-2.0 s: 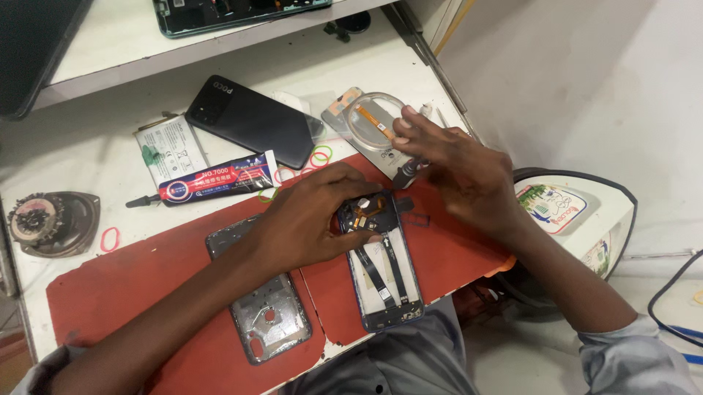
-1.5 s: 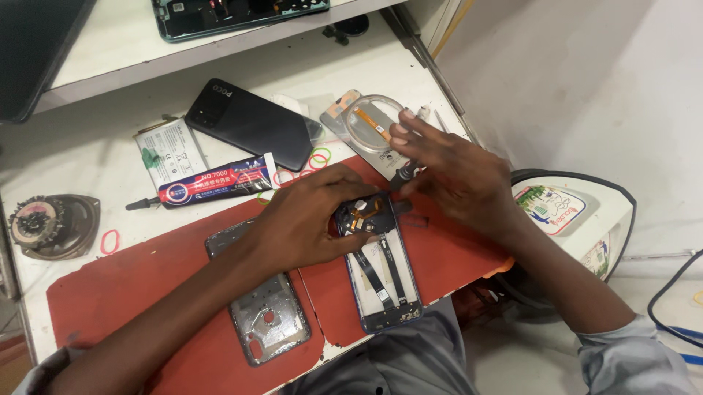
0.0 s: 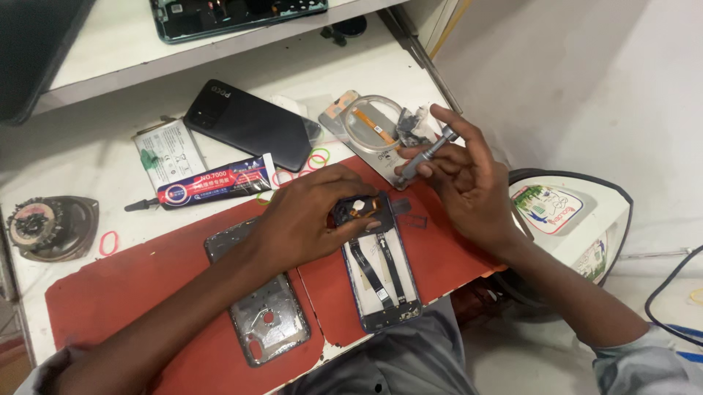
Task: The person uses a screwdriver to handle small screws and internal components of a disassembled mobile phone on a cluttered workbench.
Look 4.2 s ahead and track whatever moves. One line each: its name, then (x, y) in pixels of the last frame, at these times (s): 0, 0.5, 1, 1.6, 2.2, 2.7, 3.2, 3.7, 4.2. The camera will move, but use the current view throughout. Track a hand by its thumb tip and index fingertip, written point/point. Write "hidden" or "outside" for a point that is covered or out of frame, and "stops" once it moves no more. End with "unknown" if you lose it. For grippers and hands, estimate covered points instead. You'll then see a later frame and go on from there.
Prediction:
grey precision screwdriver: (426, 156) (425, 156) (420, 159) (424, 159) (450, 152) (435, 183) (294, 218) (412, 216) (440, 218)
opened blue phone body with flex cables: (380, 261) (379, 263) (378, 264) (380, 263) (379, 265) (383, 265) (383, 265) (381, 261) (358, 238)
left hand: (372, 228)/(372, 195) (375, 230)/(374, 196) (379, 233)/(373, 196) (380, 234)/(373, 196) (358, 237)/(351, 227) (269, 275)/(261, 261) (295, 174)/(282, 174) (340, 237)/(345, 188) (335, 223)/(348, 170)
right hand: (424, 166)/(437, 107) (422, 168)/(437, 108) (418, 171)/(429, 112) (424, 168)/(439, 107) (441, 185)/(421, 166) (425, 223)/(425, 213) (284, 281)/(286, 263) (423, 331)/(374, 222) (402, 299)/(388, 180)

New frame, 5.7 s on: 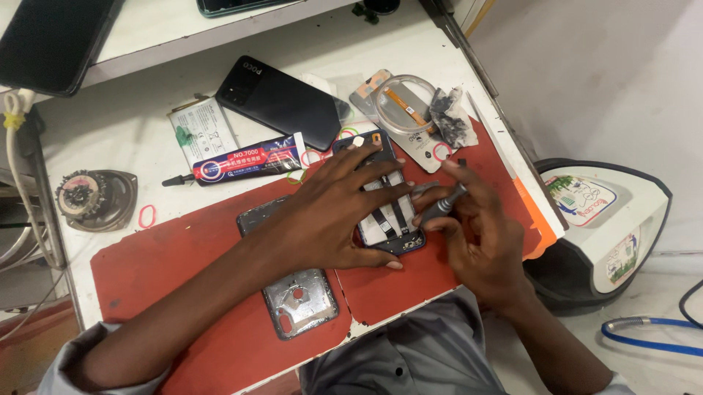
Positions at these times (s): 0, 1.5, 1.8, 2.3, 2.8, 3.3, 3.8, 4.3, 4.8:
grey precision screwdriver: (442, 205) (437, 222) (437, 217) (437, 222) (439, 218) (440, 220) (437, 222) (437, 224) (462, 210)
left hand: (395, 273)/(406, 187) (395, 275)/(408, 189) (392, 276)/(408, 190) (395, 276)/(407, 191) (396, 276)/(427, 207) (392, 275)/(416, 228) (393, 273)/(414, 229) (396, 278)/(409, 240) (408, 261)/(411, 238)
right hand: (436, 214)/(450, 161) (445, 226)/(436, 200) (460, 208)/(446, 187) (437, 236)/(447, 199) (467, 223)/(448, 180) (463, 216)/(447, 185) (436, 232)/(448, 192) (459, 217)/(444, 192) (464, 218)/(485, 165)

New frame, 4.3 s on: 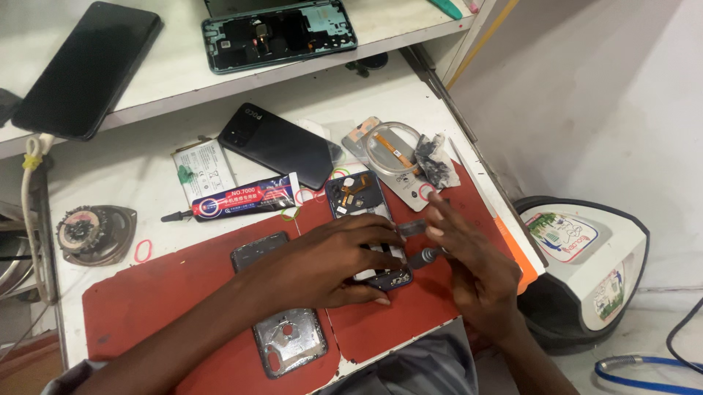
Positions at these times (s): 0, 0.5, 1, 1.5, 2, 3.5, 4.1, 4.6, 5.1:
grey precision screwdriver: (425, 257) (449, 244) (451, 242) (440, 243) (425, 263) (422, 260) hidden hidden hidden
left hand: (388, 309)/(400, 273) (399, 293)/(402, 270) (403, 276)/(404, 259) (309, 278)/(302, 276) (272, 287)/(272, 282) (377, 273)/(413, 243) (404, 266)/(421, 254) (417, 269)/(426, 256) (406, 265)/(429, 256)
right hand: (447, 250)/(430, 226) (451, 251)/(469, 202) (452, 254)/(476, 200) (443, 246)/(448, 206) (414, 287)/(422, 246) (436, 280)/(423, 245) (447, 296)/(415, 249) (438, 271)/(415, 246) (438, 272)/(414, 245)

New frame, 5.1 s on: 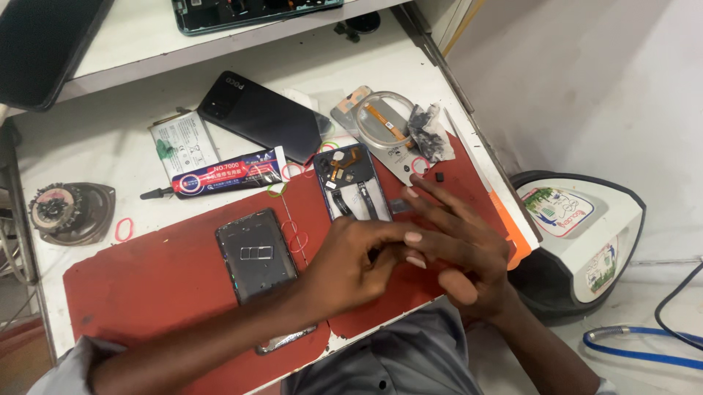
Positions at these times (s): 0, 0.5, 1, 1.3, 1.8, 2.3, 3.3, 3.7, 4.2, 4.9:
left hand: (402, 247)/(426, 238) (424, 254)/(412, 215) (421, 253)/(417, 227) (390, 245)/(424, 228) (415, 257)/(416, 223) (407, 254)/(423, 248) (411, 252)/(419, 228) (393, 239)/(422, 218) (401, 233)/(431, 214) (412, 231)/(433, 209)
right hand: (435, 255)/(411, 227) (433, 251)/(415, 218) (443, 251)/(421, 213) (441, 258)/(418, 222) (438, 254)/(416, 222) (440, 257)/(416, 225) (447, 259)/(417, 217) (445, 253)/(418, 211) (444, 254)/(413, 211) (460, 269)/(413, 207)

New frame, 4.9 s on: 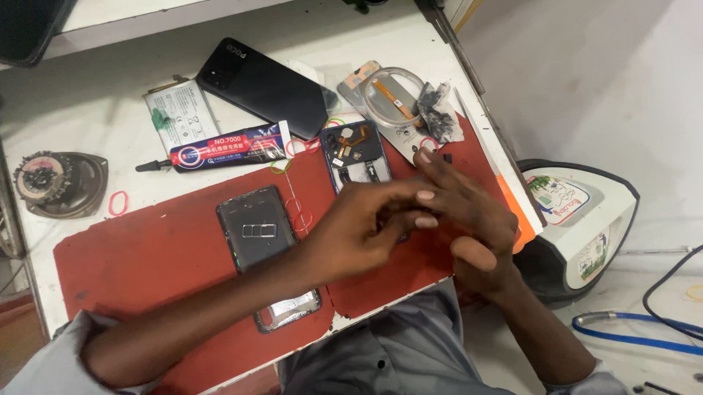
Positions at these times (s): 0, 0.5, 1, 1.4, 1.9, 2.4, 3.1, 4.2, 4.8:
grey precision screwdriver: hidden (426, 208) (425, 218) (423, 220) (421, 221) (421, 220) (424, 219) hidden hidden
left hand: (420, 215)/(443, 193) (413, 217)/(429, 195) (420, 229)/(424, 203) (400, 224)/(430, 193) (410, 231)/(419, 205) (408, 218)/(426, 203) (407, 223)/(430, 205) (389, 236)/(396, 235) (392, 232)/(409, 223)
right hand: (474, 256)/(423, 191) (460, 226)/(420, 176) (462, 234)/(423, 187) (445, 224)/(424, 193) (449, 220)/(423, 193) (445, 226)/(418, 195) (450, 224)/(421, 188) (360, 215)/(346, 173) (359, 205)/(341, 164)

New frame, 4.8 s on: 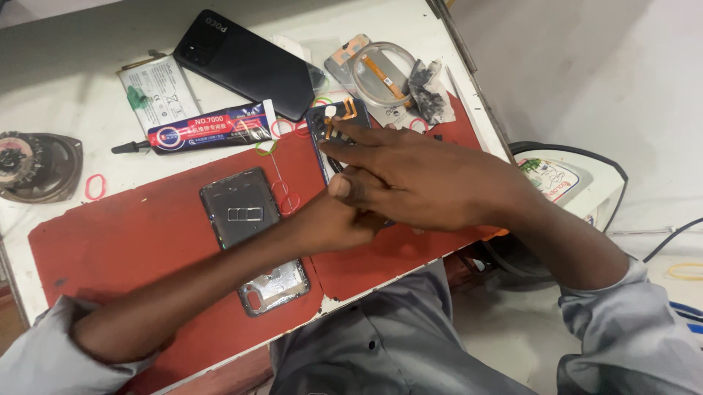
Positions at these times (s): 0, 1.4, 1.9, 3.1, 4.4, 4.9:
grey precision screwdriver: hidden hidden (433, 218) (462, 211) (465, 216) (441, 219)
left hand: (382, 215)/(399, 206) (388, 202)/(401, 194) (392, 208)/(401, 196) (405, 216)/(413, 200) (382, 195)/(382, 186) (375, 190)/(381, 184)
right hand: (351, 188)/(332, 146) (371, 150)/(336, 114) (417, 166)/(419, 137) (453, 228)/(446, 208) (438, 225)/(438, 204) (423, 233)/(420, 213)

